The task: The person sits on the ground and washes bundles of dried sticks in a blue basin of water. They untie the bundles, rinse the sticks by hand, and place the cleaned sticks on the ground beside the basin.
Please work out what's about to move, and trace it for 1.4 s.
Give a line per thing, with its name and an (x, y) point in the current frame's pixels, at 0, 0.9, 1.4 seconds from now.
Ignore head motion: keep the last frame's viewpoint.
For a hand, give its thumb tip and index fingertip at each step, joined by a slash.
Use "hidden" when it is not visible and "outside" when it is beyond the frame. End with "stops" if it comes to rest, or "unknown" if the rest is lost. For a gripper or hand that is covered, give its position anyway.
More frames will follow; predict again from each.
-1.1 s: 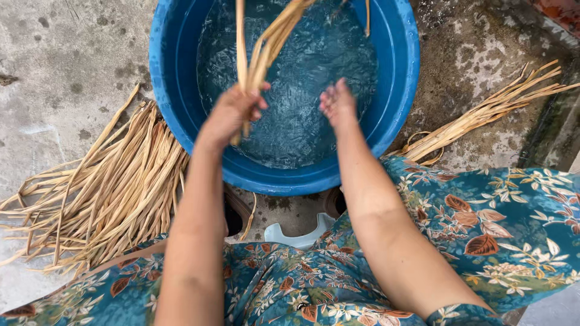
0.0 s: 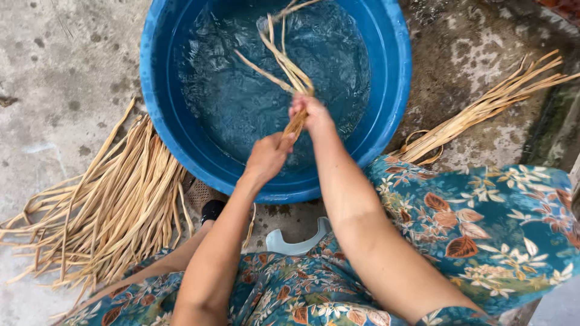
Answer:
small bunch of dried tan sticks: (292, 77) (281, 98) (267, 104)
left hand: (298, 131)/(292, 144) (275, 129)/(281, 132) (263, 125)/(266, 131)
right hand: (296, 82)/(297, 91) (295, 63)/(283, 73) (249, 134)/(251, 136)

